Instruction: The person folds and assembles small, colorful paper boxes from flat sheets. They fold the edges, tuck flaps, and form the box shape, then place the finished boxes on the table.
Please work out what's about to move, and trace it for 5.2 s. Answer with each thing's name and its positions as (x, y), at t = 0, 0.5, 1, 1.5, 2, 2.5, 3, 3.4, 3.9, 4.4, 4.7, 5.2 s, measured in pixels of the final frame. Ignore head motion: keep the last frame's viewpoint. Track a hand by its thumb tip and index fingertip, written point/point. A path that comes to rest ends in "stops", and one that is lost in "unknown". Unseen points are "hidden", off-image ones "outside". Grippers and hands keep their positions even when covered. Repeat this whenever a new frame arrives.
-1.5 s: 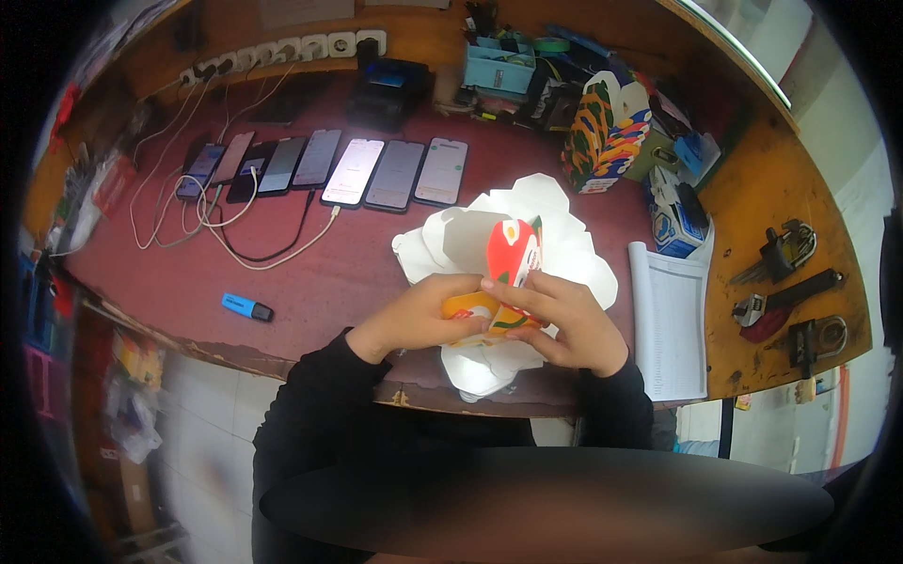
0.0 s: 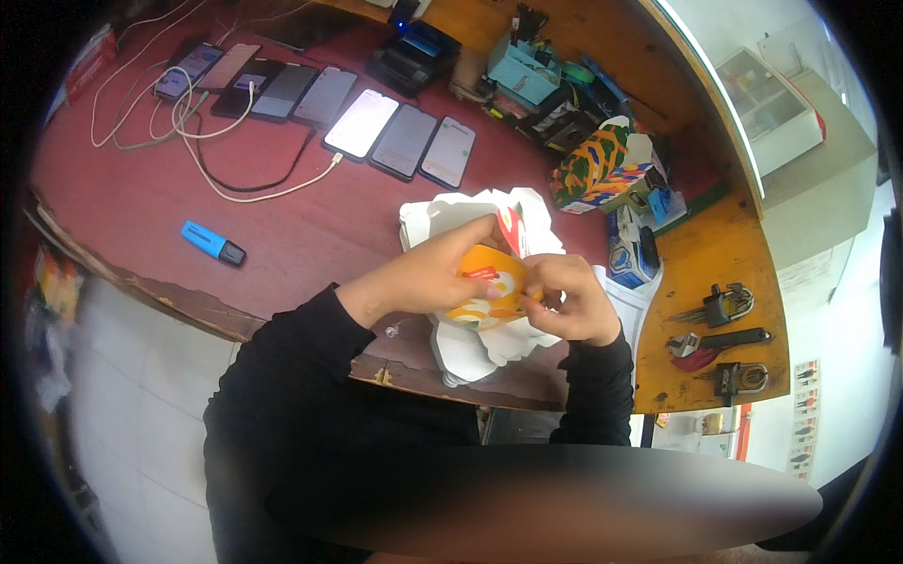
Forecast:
colorful paper food box: (480, 264) (481, 263) (493, 262) (503, 258) (496, 242) (498, 240) (519, 263) (516, 271) (478, 297) (478, 278) (467, 291) (452, 278)
left hand: (502, 294)/(520, 228) (497, 291)/(519, 229) (501, 305)/(516, 274) (497, 299)/(500, 272) (503, 297)/(517, 277) (510, 286)/(512, 268) (491, 322)/(492, 320) (487, 345)/(501, 295) (483, 319)/(459, 275) (486, 336)/(482, 309) (484, 333)/(480, 308) (464, 327)/(460, 298)
right hand: (528, 307)/(535, 299) (525, 308)/(523, 294) (519, 307)/(520, 246) (528, 296)/(524, 261) (540, 293)/(534, 294) (527, 290)/(531, 288) (559, 317)/(574, 221) (503, 310)/(592, 258) (487, 330)/(542, 282) (533, 318)/(558, 295) (513, 320)/(527, 296) (509, 324)/(524, 322)

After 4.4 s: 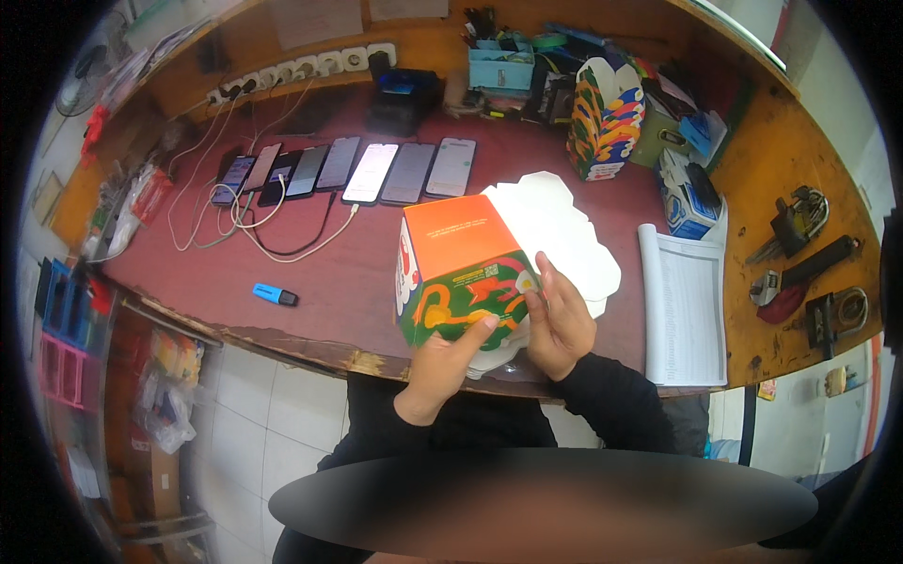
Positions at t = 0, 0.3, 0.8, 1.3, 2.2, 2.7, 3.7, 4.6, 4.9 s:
colorful paper food box: (460, 271) (453, 285) (445, 277) (441, 272) (453, 285) (458, 323) (438, 306) stops
left hand: (490, 324)/(486, 300) (487, 322)/(482, 299) (476, 321)/(470, 295) (474, 317)/(463, 286) (483, 323)/(478, 287) (453, 319)/(445, 262) (459, 328)/(459, 288) (460, 322)/(463, 293) (461, 323)/(466, 291)
right hand: (531, 297)/(533, 267) (514, 304)/(497, 276) (509, 308)/(519, 303) (505, 303)/(516, 297) (510, 306)/(502, 258) (529, 326)/(535, 302) (491, 313)/(490, 307) (487, 319)/(493, 314) (486, 316)/(484, 276)

